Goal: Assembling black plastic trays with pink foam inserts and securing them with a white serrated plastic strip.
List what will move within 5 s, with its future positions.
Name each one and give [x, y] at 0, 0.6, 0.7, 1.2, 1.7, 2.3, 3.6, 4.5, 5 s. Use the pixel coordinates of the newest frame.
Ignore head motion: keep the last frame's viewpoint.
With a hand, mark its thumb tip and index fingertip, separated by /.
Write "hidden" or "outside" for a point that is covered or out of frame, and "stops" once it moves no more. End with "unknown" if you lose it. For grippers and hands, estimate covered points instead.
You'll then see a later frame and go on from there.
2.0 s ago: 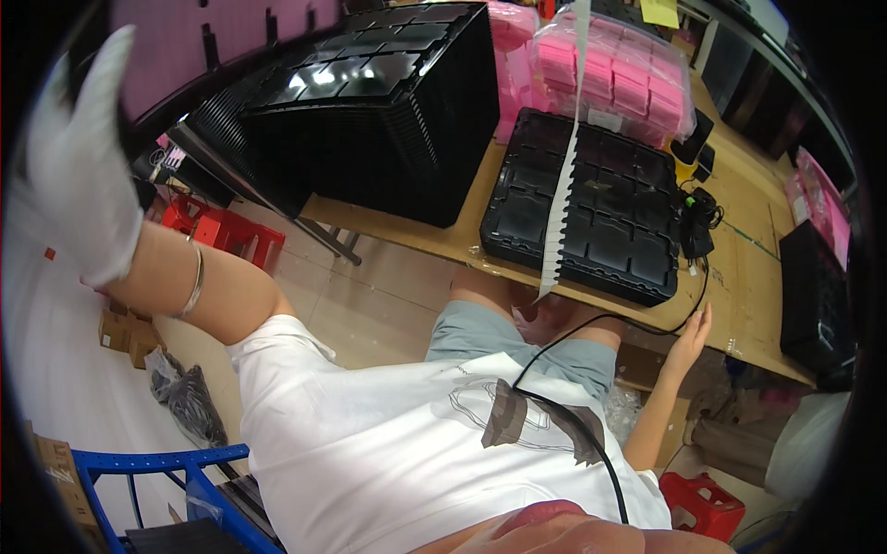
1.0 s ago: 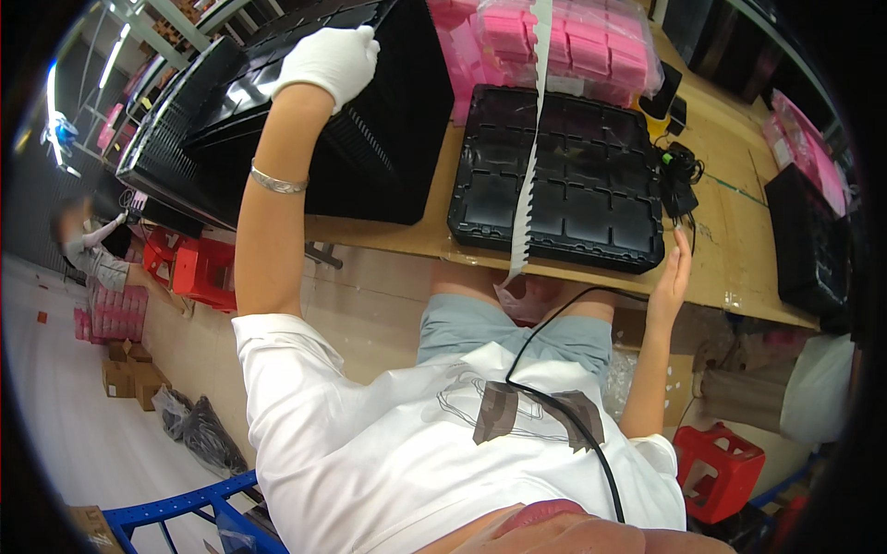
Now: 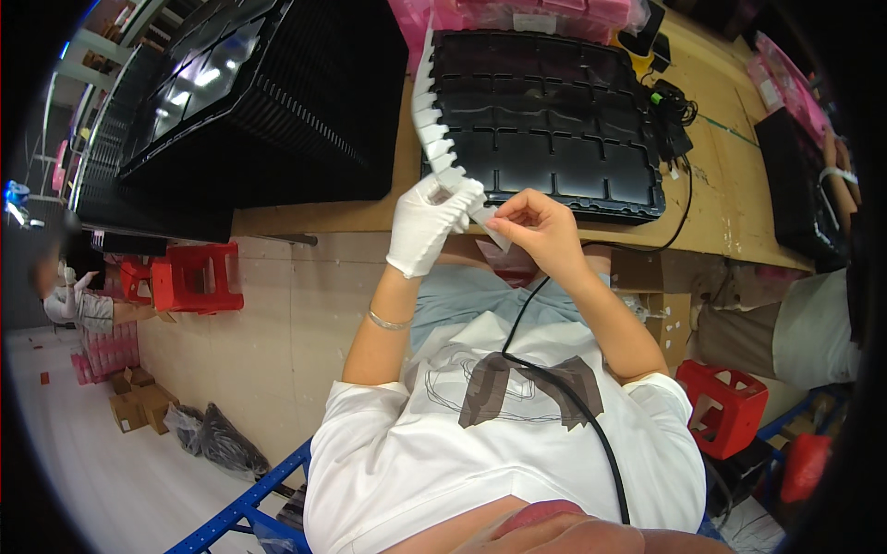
white serrated strip: [435, 145] [383, 160] [395, 159] [397, 156] [378, 148] [407, 126] [420, 104] [408, 98] [399, 98]
left hand: [474, 188]/[470, 180] [423, 175]/[423, 176] [430, 175]/[431, 177] [433, 173]/[436, 176] [430, 169]/[429, 164] [458, 164]/[459, 162] [466, 150]/[467, 141] [444, 133]/[452, 136] [446, 135]/[450, 138]
right hand: [495, 226]/[497, 219] [460, 167]/[463, 160] [460, 166]/[463, 158] [462, 171]/[465, 164] [458, 186]/[458, 180] [637, 188]/[643, 183] [492, 169]/[493, 163] [462, 47]/[466, 42] [463, 51]/[469, 48]

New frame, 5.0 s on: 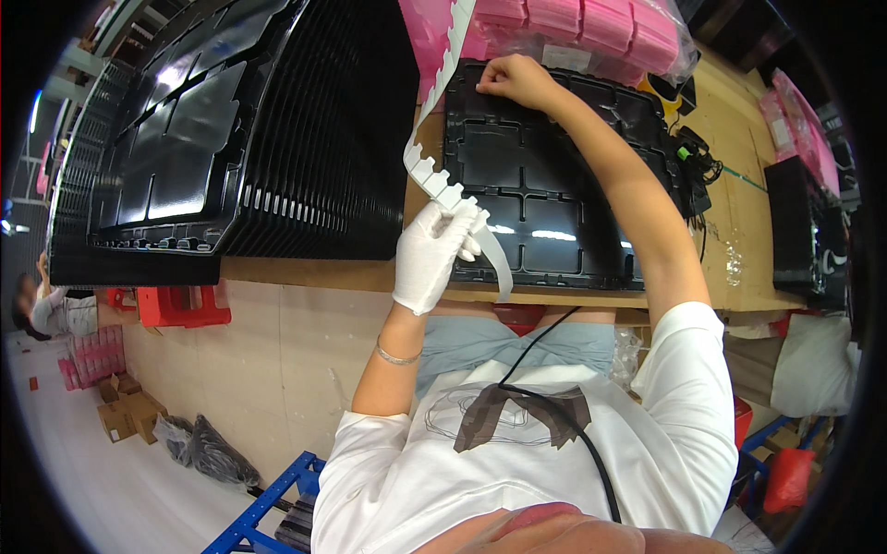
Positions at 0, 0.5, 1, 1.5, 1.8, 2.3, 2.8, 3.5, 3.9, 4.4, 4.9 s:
white serrated strip: [416, 159] [427, 148] [415, 150] [421, 151] [415, 143] [461, 185] [555, 117] stops
pink foam insert sheet: hidden hidden hidden hidden hidden hidden hidden hidden outside outside [588, 64]
clear plastic bag of pink foam sheets: [585, 30] [585, 30] [585, 30] [585, 30] [585, 30] [585, 30] [585, 30] outside outside outside [599, 22]
left hand: [471, 211]/[475, 211] [491, 201]/[485, 198] [495, 208]/[494, 200] [496, 215]/[499, 211] [497, 216]/[499, 209] [502, 292]/[495, 283] [492, 326]/[482, 277] [525, 51]/[529, 51] [584, 18]/[574, 14] [606, 23]/outside [434, 25]/[490, 36]
right hand: [483, 86]/[489, 82] [514, 208]/[512, 207] [645, 119]/[646, 117] [639, 108]/[647, 107] [639, 106]/[646, 105] [713, 317]/[715, 315] [685, 353]/[689, 353] outside [596, 2]/outside outside [688, 112]/[687, 112]

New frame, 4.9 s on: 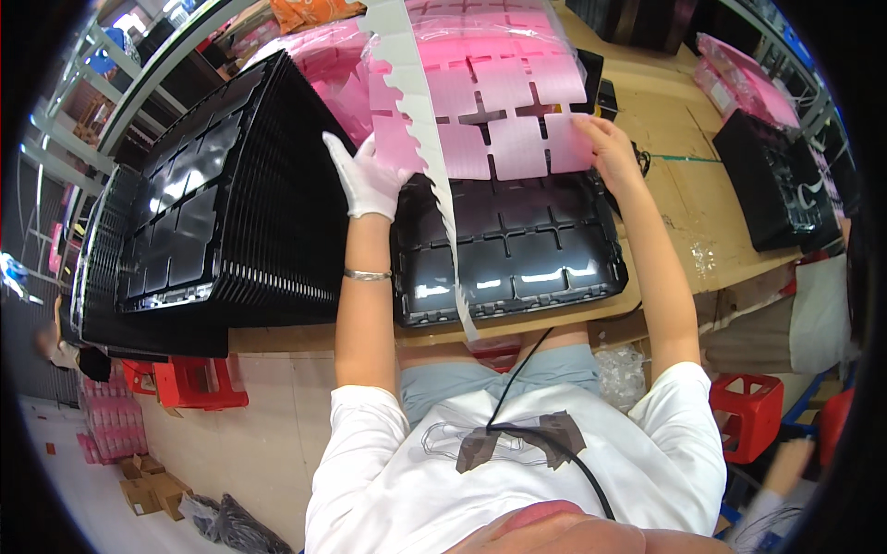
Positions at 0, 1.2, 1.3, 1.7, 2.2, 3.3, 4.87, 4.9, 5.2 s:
pink foam insert sheet: [481, 114] [492, 212] stops
left hand: [340, 127]/[392, 120] [422, 276]/[392, 250] [425, 278]/[393, 249] [407, 265]/[365, 242] [374, 272]/[382, 253] [365, 287]/[366, 262] [360, 348]/[352, 329] [345, 339]/[337, 322] [402, 220]/[395, 203]
right hand: [580, 118]/[586, 117] [587, 243]/[600, 226] [587, 243]/[601, 225] [617, 257]/[640, 239] [625, 377]/[632, 374] [563, 363]/[562, 361] [614, 321]/[609, 330] [621, 321]/[617, 333] [638, 205]/[626, 208]

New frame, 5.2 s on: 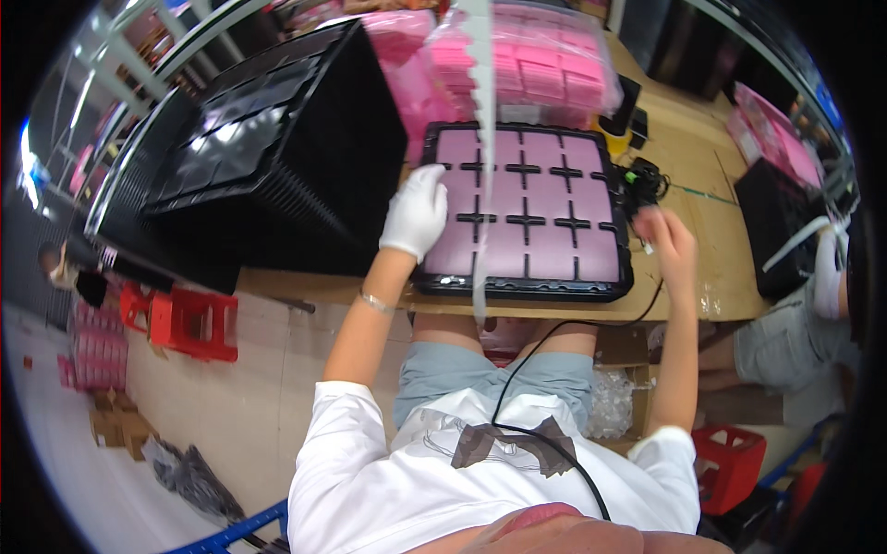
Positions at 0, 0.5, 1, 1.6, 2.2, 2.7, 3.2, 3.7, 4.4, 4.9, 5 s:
black plastic tray: [523, 205] [523, 205] [523, 205] [523, 205] [525, 209] [528, 198] [81, 165] [224, 124] [221, 146] stops
white serrated strip: [488, 173] [488, 173] [488, 173] [488, 173] [488, 173] [488, 173] [488, 173] [488, 173] [488, 173] [437, 218] [433, 224]
pink foam insert sheet: [523, 202] [523, 202] [523, 202] [523, 202] [526, 203] [531, 190] [51, 183] hidden hidden hidden hidden
left hand: [443, 186]/[439, 171] [488, 159]/[472, 140] [481, 154]/[461, 145] [454, 279]/[456, 257] [434, 269]/[429, 252] [427, 224]/[428, 212] unknown
right hand: [654, 218]/[643, 220] [579, 166]/[579, 148] [581, 163]/[587, 148] [611, 283]/[605, 265] [625, 271]/[621, 254] [656, 276]/[652, 255] [686, 317]/[678, 294] [668, 314]/[661, 289] [594, 256]/[587, 237] [479, 287]/[484, 282] [472, 294]/[478, 286]

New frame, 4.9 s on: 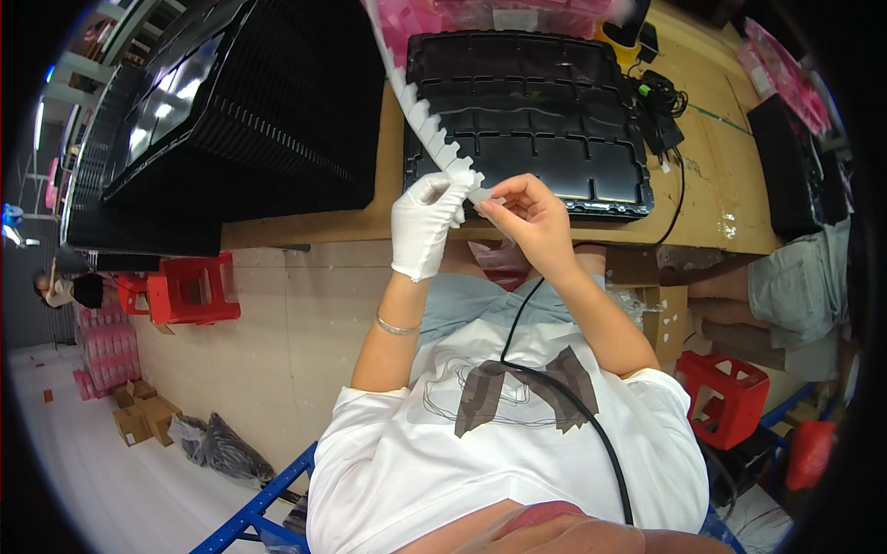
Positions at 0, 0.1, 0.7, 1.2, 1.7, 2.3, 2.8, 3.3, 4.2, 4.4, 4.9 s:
white serrated strip: [430, 132] [429, 139] [409, 154] [413, 149] [407, 154] [408, 151] [407, 130] [407, 118] stops
left hand: [465, 181]/[468, 179] [454, 186]/[456, 186] [409, 180]/[410, 180] [410, 176]/[413, 173] [407, 174]/[410, 174] [406, 168]/[409, 170] [407, 150]/[410, 146] [409, 137]/[413, 141] stops
right hand: [487, 209]/[492, 203] [479, 217]/[486, 208] [443, 173]/[445, 165] [444, 169]/[454, 163] [441, 176]/[449, 166] [448, 178]/[454, 175] [438, 167]/[441, 160] [441, 49]/[444, 45] [441, 54]/[449, 50] [441, 45]/[451, 42] [438, 54]/[445, 48]

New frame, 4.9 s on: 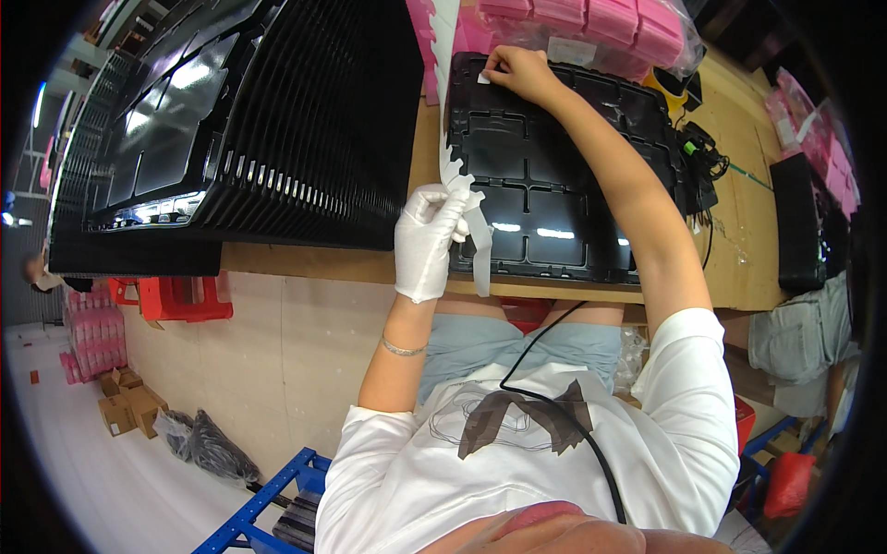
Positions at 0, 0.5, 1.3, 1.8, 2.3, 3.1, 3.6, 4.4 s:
white serrated strip: [449, 159] [449, 157] [486, 137] [535, 167] [507, 150] [547, 162] [498, 143] [507, 137]
left hand: [460, 193]/[458, 198] [463, 194]/[461, 199] [514, 202]/[507, 192] [557, 272]/[550, 277] [542, 250]/[533, 252] [584, 242]/[577, 233] [539, 208]/[537, 210] [540, 209]/[539, 211]
right hand: [483, 79]/[491, 71] [482, 75]/[491, 71] [531, 216]/[531, 213] [667, 263]/[673, 259] [664, 248]/[670, 246] [612, 257]/[609, 248] [657, 124]/[657, 119] [637, 101]/[643, 98]

